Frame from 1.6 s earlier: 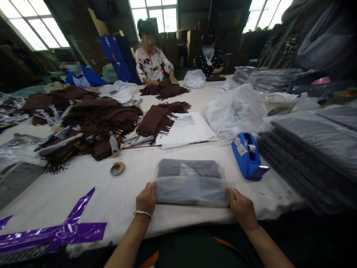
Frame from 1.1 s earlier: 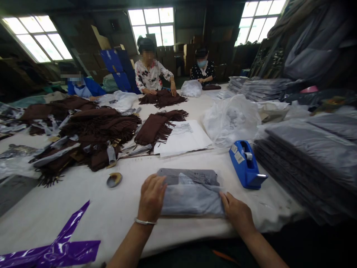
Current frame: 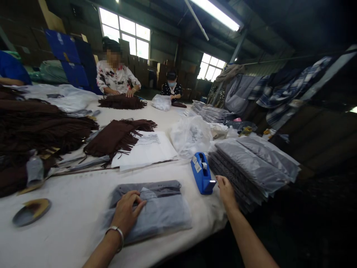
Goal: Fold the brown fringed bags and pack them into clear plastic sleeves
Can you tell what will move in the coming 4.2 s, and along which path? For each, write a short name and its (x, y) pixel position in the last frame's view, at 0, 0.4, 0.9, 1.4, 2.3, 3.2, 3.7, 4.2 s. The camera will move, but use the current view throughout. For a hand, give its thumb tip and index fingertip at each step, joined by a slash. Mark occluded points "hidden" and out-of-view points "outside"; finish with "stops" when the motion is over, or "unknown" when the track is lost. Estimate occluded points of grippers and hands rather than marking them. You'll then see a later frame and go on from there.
bag packed in clear plastic sleeve: (151, 210) (150, 209) (149, 211) (151, 211) (151, 214) (151, 200) (141, 198) outside
piece of clear tape: hidden hidden (216, 185) (167, 188) (162, 185) hidden hidden hidden
left hand: (145, 202)/(141, 204) (145, 202)/(141, 205) (145, 202)/(141, 205) (144, 203)/(140, 205) (137, 205)/(138, 204) (120, 211)/(120, 215) unknown
right hand: (220, 179)/(214, 178) (217, 189)/(214, 190) (217, 183)/(222, 175) (175, 201)/(171, 182) (165, 187)/(163, 183) unknown

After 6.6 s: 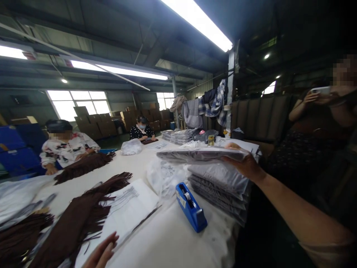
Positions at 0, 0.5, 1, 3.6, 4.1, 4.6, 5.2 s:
bag packed in clear plastic sleeve: (202, 155) (220, 162) (193, 178) stops
right hand: (222, 158)/(220, 153) (246, 179)/(233, 177) (190, 189)/(188, 180) unknown

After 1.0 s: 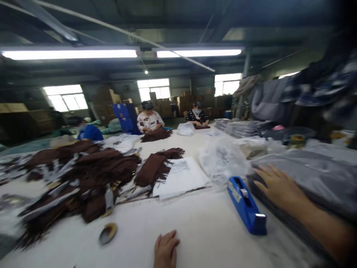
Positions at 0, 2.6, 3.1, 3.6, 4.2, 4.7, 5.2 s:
brown fringed bag with tag: hidden (119, 178) (114, 182) (157, 192) (200, 231) (200, 238) (201, 238)
left hand: (173, 251)/(181, 244) (115, 173)/(112, 172) (122, 167)/(120, 169) (141, 174)/(142, 175) outside outside outside

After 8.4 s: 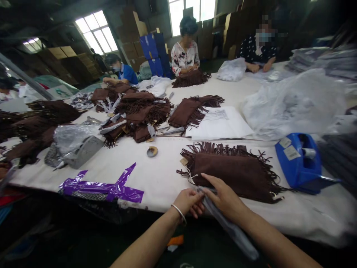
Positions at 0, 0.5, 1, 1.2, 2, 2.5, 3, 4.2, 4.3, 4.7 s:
left hand: (205, 194)/(200, 198) (169, 159)/(170, 153) (172, 148)/(173, 147) (179, 163)/(184, 161) (187, 183)/(187, 181) (205, 178)/(204, 172) (197, 195)/(200, 196) (192, 172)/(198, 171) (192, 169)/(198, 169) (177, 156)/(191, 155)
right hand: (206, 189)/(202, 174) (207, 201)/(202, 183) (209, 201)/(204, 182) (214, 200)/(206, 185) (216, 197)/(209, 183) (221, 192)/(221, 174) (211, 191)/(207, 181) (220, 189)/(202, 176) (220, 191)/(201, 177) (216, 194)/(198, 179)

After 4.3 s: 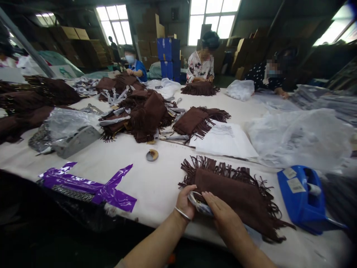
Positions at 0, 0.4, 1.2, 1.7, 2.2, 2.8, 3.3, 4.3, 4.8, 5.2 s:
brown fringed bag with tag: (231, 197) (227, 198) (236, 199) (238, 193) (239, 192) (239, 197) (234, 197) (231, 182) (232, 187) (234, 191)
left hand: (195, 185)/(201, 185) (181, 168)/(195, 168) (237, 221)/(250, 209) (249, 221)/(270, 222) (247, 226)/(262, 226) (241, 211)/(246, 207) (214, 197)/(219, 192) (220, 155)/(222, 164) (211, 190)/(222, 180) (214, 202)/(222, 183)
right hand: (222, 215)/(204, 195) (216, 217)/(200, 197) (306, 249)/(290, 228) (302, 227)/(271, 209) (297, 199)/(269, 184) (308, 213)/(291, 200) (294, 207)/(278, 202) (245, 162)/(236, 164) (251, 213)/(239, 201) (219, 169)/(211, 163)

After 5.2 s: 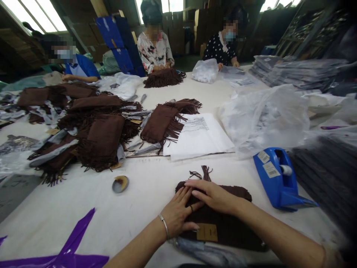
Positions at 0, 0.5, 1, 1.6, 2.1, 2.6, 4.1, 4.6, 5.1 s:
brown fringed bag with tag: (216, 214) (218, 216) (217, 216) (215, 214) (214, 213) (213, 212) (216, 214) (210, 205) (210, 205)
left hand: (199, 230)/(204, 202) (199, 222)/(200, 204) (189, 214)/(192, 209) (193, 220)/(199, 213) (180, 213)/(186, 206) (185, 179)/(186, 176) (216, 215)/(222, 205) (141, 176)/(143, 177) (156, 163)/(157, 158)
right hand: (196, 192)/(186, 184) (181, 195)/(174, 199) (184, 196)/(175, 198) (186, 200)/(177, 200) (194, 216)/(182, 215) (216, 168)/(216, 182) (252, 195)/(240, 182) unknown

